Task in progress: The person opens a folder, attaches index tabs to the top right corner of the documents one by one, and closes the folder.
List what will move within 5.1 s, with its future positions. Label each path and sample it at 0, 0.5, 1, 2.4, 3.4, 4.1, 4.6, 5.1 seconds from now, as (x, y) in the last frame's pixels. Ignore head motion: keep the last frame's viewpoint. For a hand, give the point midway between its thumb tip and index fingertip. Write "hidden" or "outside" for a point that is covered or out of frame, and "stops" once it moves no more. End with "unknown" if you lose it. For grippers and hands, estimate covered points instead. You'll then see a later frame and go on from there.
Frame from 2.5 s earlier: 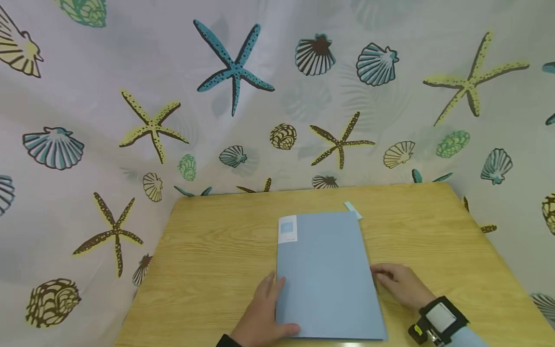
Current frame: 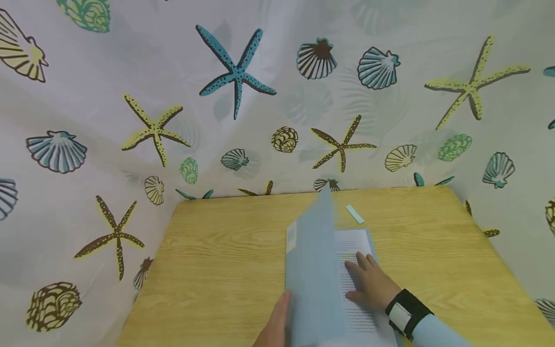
light blue folder with documents: (324, 280) (306, 283) (299, 285) (301, 285) (302, 281) stops
left hand: (298, 310) (282, 304) (240, 301) (296, 293) (309, 283) stops
right hand: (344, 273) (347, 273) (353, 271) (356, 273) (354, 269) stops

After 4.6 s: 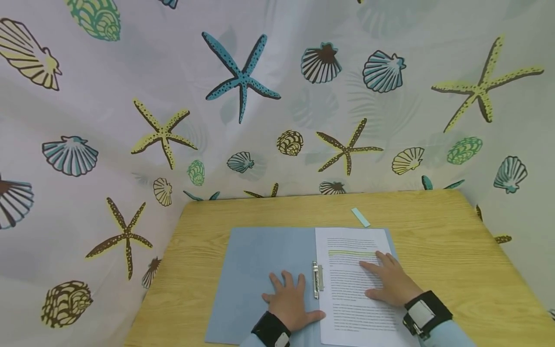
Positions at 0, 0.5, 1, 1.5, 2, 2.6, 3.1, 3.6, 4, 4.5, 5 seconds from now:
pad of mint index tabs: (361, 217) (361, 217) (361, 217) (361, 217) (358, 214) (358, 213) (339, 238) (329, 287) (329, 296) (325, 292) (325, 282)
left hand: (313, 287) (312, 290) (320, 286) (331, 288) (331, 286) (329, 284) (317, 266) (324, 285) (327, 295) (323, 287) (322, 279)
right hand: (359, 273) (362, 271) (369, 231) (365, 217) (363, 221) (362, 220) (344, 240) (335, 285) (333, 292) (331, 280) (331, 272)

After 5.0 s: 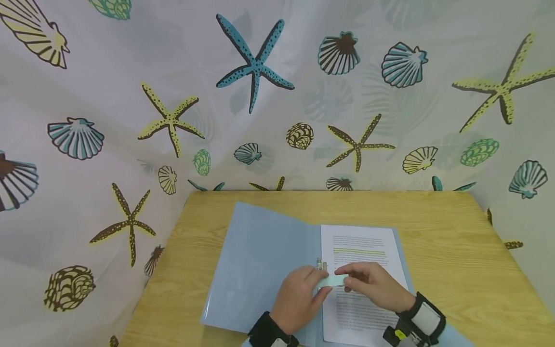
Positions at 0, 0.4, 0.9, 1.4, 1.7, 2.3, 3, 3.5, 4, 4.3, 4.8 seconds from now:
pad of mint index tabs: (333, 280) (335, 274) (337, 268) (340, 267) (338, 259) (337, 264) (338, 260) (343, 258) (362, 231) (372, 217) (364, 215)
left hand: (329, 277) (331, 271) (333, 264) (331, 262) (327, 258) (334, 267) (331, 265) (328, 268) (325, 274) stops
right hand: (338, 271) (341, 265) (340, 259) (335, 262) (335, 257) (334, 259) (337, 255) (342, 252) (360, 226) (371, 210) (365, 208)

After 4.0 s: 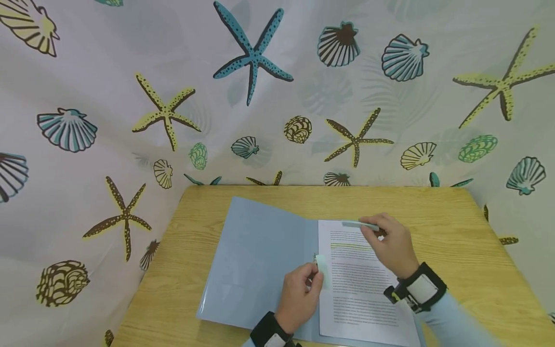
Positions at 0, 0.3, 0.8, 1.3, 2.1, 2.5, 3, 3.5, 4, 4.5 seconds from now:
pad of mint index tabs: (361, 226) (370, 212) (362, 210) (359, 214) stops
single mint index tab: (323, 269) (321, 271) (322, 271) (322, 272) (320, 274) (321, 276) (321, 276) (320, 276) (322, 271) (331, 261)
right hand: (358, 222) (369, 205) (363, 204) (362, 209) (363, 207) (355, 228) (347, 249) (344, 250) (339, 250) (332, 264)

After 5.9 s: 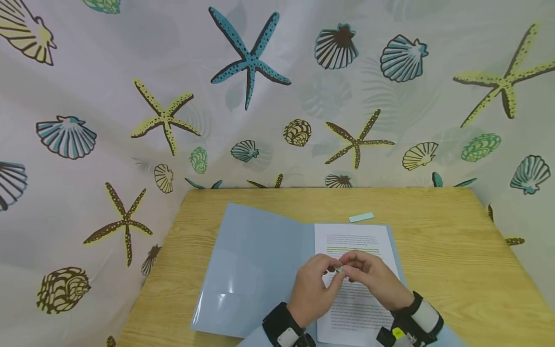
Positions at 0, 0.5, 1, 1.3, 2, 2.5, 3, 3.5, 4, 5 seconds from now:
single mint index tab: (340, 270) (368, 245) (376, 231) (372, 229) (371, 231) hidden hidden hidden hidden hidden
left hand: (341, 263) (344, 252) (362, 268) (363, 275) unknown
right hand: (340, 261) (363, 241) (372, 224) (369, 223) stops

